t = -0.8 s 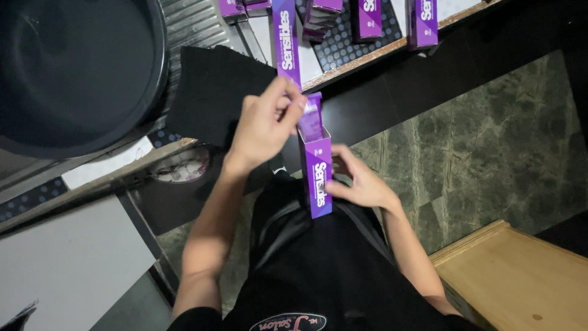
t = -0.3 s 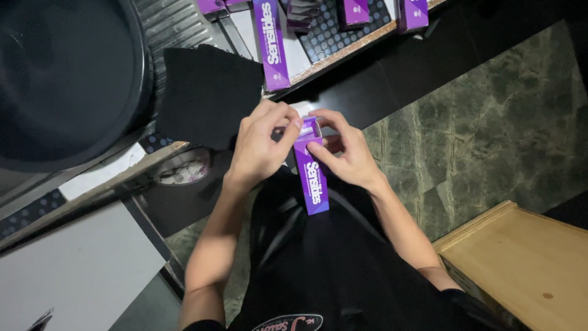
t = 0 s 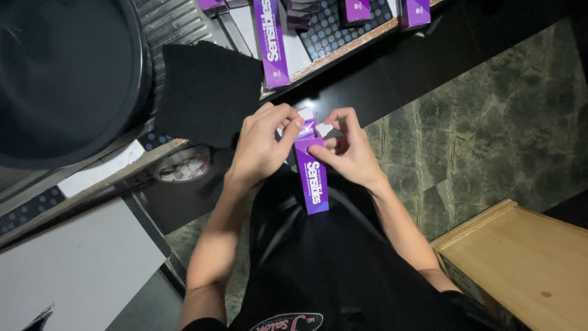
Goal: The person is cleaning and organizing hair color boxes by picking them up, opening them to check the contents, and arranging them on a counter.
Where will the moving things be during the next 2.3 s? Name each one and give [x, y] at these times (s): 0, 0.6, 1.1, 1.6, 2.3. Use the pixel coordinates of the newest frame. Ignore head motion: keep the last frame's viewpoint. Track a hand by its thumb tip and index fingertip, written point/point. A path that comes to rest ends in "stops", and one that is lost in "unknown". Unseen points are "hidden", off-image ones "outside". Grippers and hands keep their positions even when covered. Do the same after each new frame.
left hand: [300, 121]/[299, 127] [304, 134]/[304, 139] [305, 129]/[318, 125] [302, 124]/[294, 103] [319, 152]/[315, 136]
right hand: [313, 148]/[327, 124] [315, 149]/[333, 120] [324, 141]/[327, 124] [317, 142]/[320, 125] [314, 148]/[326, 123]

